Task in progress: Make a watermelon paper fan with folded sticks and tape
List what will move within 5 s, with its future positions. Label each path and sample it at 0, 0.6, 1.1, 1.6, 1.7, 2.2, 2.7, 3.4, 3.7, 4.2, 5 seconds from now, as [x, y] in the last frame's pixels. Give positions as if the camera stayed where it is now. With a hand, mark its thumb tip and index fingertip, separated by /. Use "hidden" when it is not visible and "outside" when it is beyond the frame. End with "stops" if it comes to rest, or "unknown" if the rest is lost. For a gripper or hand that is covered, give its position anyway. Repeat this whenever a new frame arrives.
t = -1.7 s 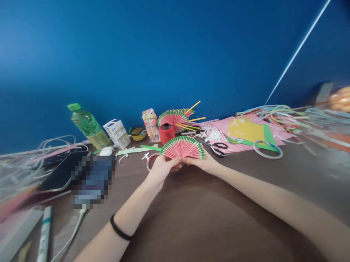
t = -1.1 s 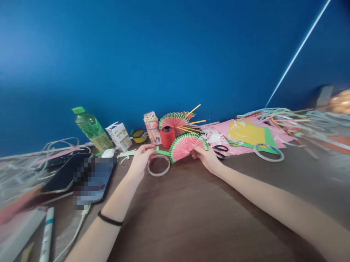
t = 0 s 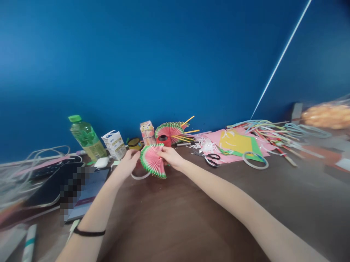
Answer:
pleated watermelon paper fan without sticks: [153, 160] [136, 166] [136, 169] [136, 169] [135, 169] [136, 170] [136, 170] [130, 178] stops
yellow paper sheet: [236, 142] [236, 142] [229, 140] [226, 142] [228, 143] [236, 127] [217, 145] [175, 186] [173, 185] [175, 185] [174, 188]
left hand: [141, 152]/[139, 153] [130, 159]/[127, 153] [134, 156]/[133, 151] [135, 156]/[135, 153] [135, 156]/[135, 154] [135, 156]/[136, 155] [136, 156]/[137, 155] [164, 173]/[167, 167] [171, 176]/[176, 172] [174, 207]/[172, 186] [173, 205]/[169, 208]
right hand: [153, 152]/[155, 154] [203, 147]/[200, 148] [230, 151]/[222, 146] [229, 149]/[234, 151] [229, 144]/[240, 149] [245, 119]/[242, 130] unknown

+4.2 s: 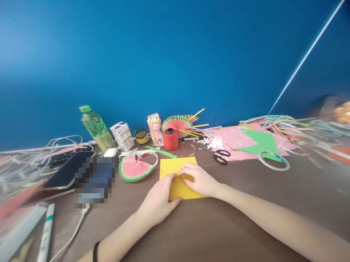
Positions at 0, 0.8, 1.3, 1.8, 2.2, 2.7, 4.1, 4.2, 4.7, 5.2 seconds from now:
left hand: [178, 200]/[177, 179] [178, 198]/[174, 201] [176, 193]/[172, 199] [174, 196]/[170, 200] [174, 196]/[170, 199] [174, 197]/[165, 200] [168, 196]/[163, 200] [168, 197]/[162, 200] [162, 200]/[167, 197] [160, 202]/[185, 202]
right hand: [185, 179]/[179, 180] [193, 196]/[197, 194] [194, 195]/[199, 194] [194, 197]/[200, 193] [194, 198]/[201, 192] [195, 198]/[204, 191] [183, 196]/[194, 189] [183, 196]/[194, 189] [197, 193]/[206, 186] [200, 192]/[209, 185]

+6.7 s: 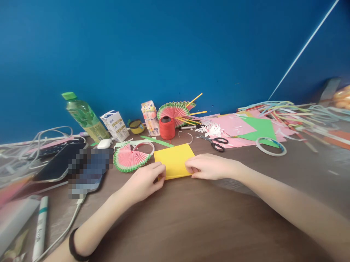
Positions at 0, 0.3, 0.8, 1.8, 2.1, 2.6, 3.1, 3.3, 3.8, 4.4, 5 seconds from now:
yellow paper sheet: [175, 162] [175, 160] [178, 160] [182, 160] [178, 159] stops
left hand: [159, 177]/[161, 182] [165, 175]/[163, 180] [167, 176]/[166, 178] [162, 170]/[164, 160] [169, 179]/[166, 180] [166, 176]/[164, 180] [165, 173]/[163, 179] [165, 173]/[162, 179] [164, 174]/[161, 179] stops
right hand: [195, 176]/[196, 174] [195, 171]/[196, 172] [197, 176]/[198, 177] [201, 172]/[201, 174] [194, 174]/[195, 175] [192, 175]/[195, 175] [190, 172]/[199, 171] [191, 171]/[199, 171] [191, 173]/[198, 172] [191, 173]/[199, 171] [194, 173]/[200, 168]

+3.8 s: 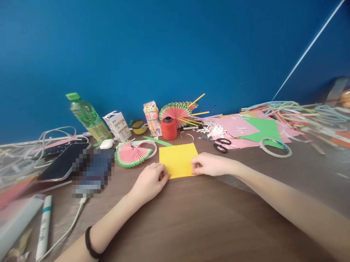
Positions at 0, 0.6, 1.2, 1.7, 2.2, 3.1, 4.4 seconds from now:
left hand: [167, 175]/[164, 180] [167, 175]/[162, 179] [165, 175]/[162, 179] [165, 176]/[161, 179] [159, 176]/[164, 176] [164, 180]/[179, 179] [165, 172]/[167, 175]
right hand: [194, 174]/[201, 173] [194, 174]/[202, 172] [197, 174]/[203, 169] [202, 173]/[207, 167] [201, 173]/[206, 168] [187, 174]/[181, 179] [185, 170]/[188, 173]

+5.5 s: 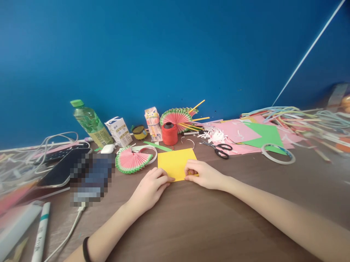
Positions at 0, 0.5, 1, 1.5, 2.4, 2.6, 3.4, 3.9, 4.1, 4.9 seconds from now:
left hand: [168, 182]/[174, 182] [167, 180]/[170, 181] [166, 178]/[169, 180] [163, 176]/[171, 175] [169, 184]/[177, 179] [173, 187]/[179, 179] [165, 184]/[177, 180] [164, 179]/[167, 183] [164, 180]/[167, 182] [162, 177]/[164, 179]
right hand: [186, 178]/[189, 178] [185, 179]/[190, 179] [186, 175]/[189, 178] [185, 173]/[187, 174] [190, 174]/[186, 174] [187, 171]/[186, 172] [197, 173]/[193, 166] [199, 168]/[193, 155] [198, 163]/[198, 164] [198, 169]/[198, 170]

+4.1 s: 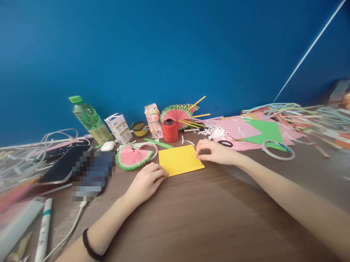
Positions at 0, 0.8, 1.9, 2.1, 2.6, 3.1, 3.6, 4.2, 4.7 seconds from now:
left hand: [164, 176]/[167, 178] [162, 173]/[164, 175] [164, 173]/[165, 176] [163, 171]/[163, 173] [160, 171]/[167, 173] [167, 178]/[176, 169] [174, 181]/[177, 170] [171, 166]/[172, 169] [168, 164]/[170, 169]
right hand: [198, 159]/[198, 160] [198, 165]/[198, 166] [196, 169]/[197, 167] [196, 165]/[198, 166] [195, 163]/[195, 164] [188, 173]/[184, 172] [187, 176]/[182, 170] [191, 164]/[188, 166] [191, 161]/[194, 163]

